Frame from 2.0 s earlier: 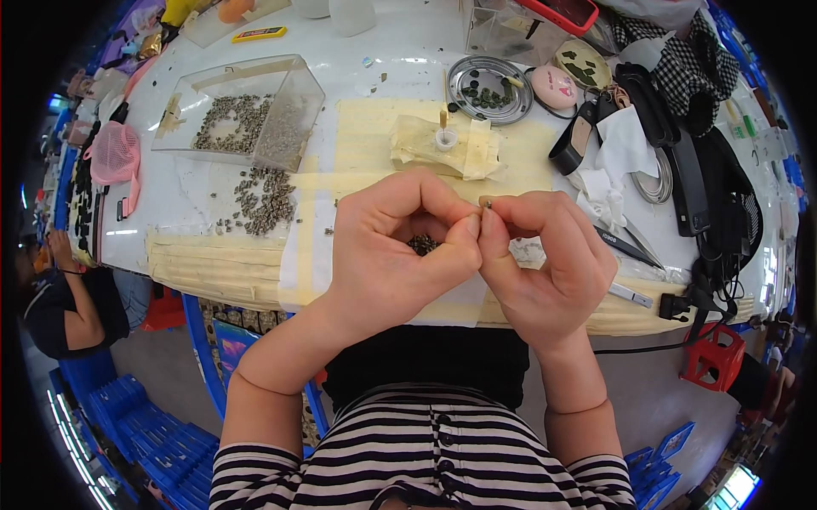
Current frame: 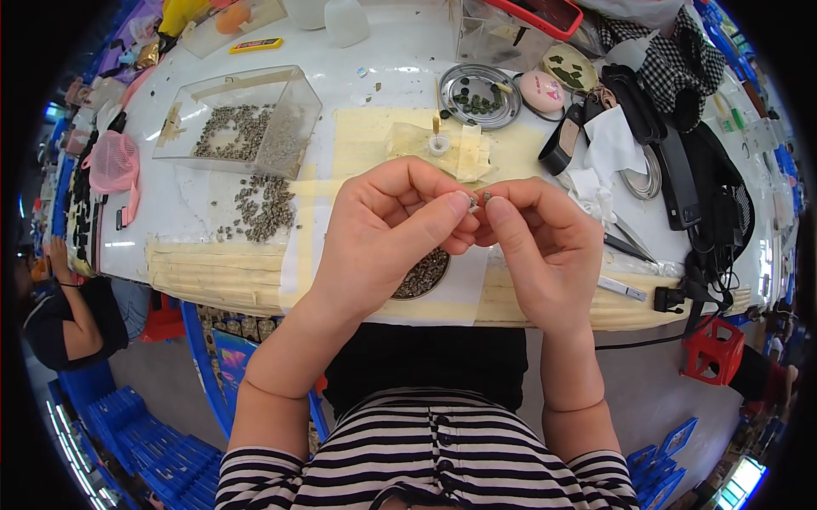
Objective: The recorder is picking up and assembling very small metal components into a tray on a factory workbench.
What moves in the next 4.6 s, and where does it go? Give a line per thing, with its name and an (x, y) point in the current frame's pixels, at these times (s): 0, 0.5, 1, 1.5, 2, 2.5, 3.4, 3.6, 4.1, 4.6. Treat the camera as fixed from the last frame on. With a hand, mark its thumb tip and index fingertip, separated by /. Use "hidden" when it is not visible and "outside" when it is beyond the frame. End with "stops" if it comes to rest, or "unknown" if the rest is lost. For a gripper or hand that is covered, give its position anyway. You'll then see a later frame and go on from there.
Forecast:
tiny metal component: (485, 198) (485, 197) (483, 197) (481, 196) (481, 196) (564, 215) (531, 254) (520, 251) (509, 247) (507, 249)
tiny metal component: (472, 203) (472, 201) (472, 201) (473, 202) (472, 200) (492, 222) (522, 259) (517, 254) hidden hidden
left hand: (452, 198)/(457, 200) (453, 193)/(461, 195) (452, 193)/(459, 194) (455, 199)/(461, 197) (455, 200)/(459, 194) (477, 238)/(479, 228) (496, 269)/(510, 257) (500, 266)/(506, 254) (493, 261)/(495, 253) (501, 257)/(496, 257)

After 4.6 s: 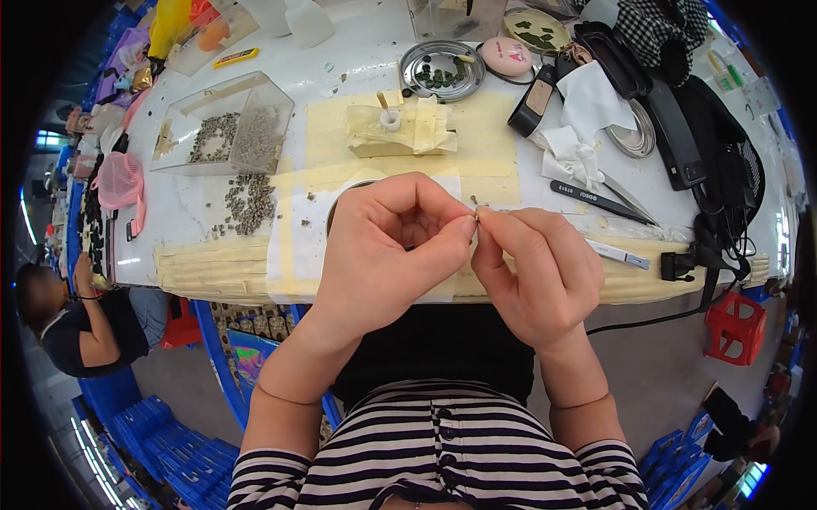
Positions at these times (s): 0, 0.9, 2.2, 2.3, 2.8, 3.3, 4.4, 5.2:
left hand: (468, 224)/(464, 225) (457, 220)/(457, 219) (452, 220)/(460, 213) (449, 217)/(456, 210) (364, 218)/(372, 202) (326, 229)/(337, 216) (288, 238)/(285, 223) (332, 244)/(315, 229)
right hand: (488, 230)/(489, 210) (489, 230)/(486, 202) (478, 216)/(481, 205) (481, 213)/(485, 203) (491, 228)/(488, 215) (479, 231)/(483, 210) (513, 152)/(517, 149) (371, 238)/(374, 226)

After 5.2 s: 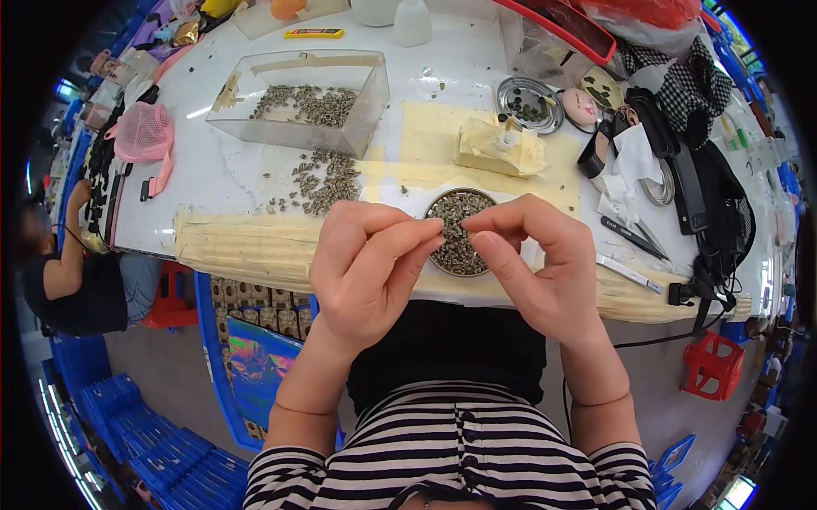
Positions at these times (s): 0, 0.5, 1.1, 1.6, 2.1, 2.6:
left hand: (429, 239)/(429, 221) (447, 247)/(445, 229) (451, 247)/(448, 232) (448, 250)/(447, 240) (440, 253)/(446, 238) (455, 257)/(451, 235)
right hand: (478, 239)/(480, 229) (467, 242)/(457, 245) (465, 239)/(461, 244) (465, 243)/(465, 248) (467, 244)/(466, 231) (475, 238)/(475, 232)

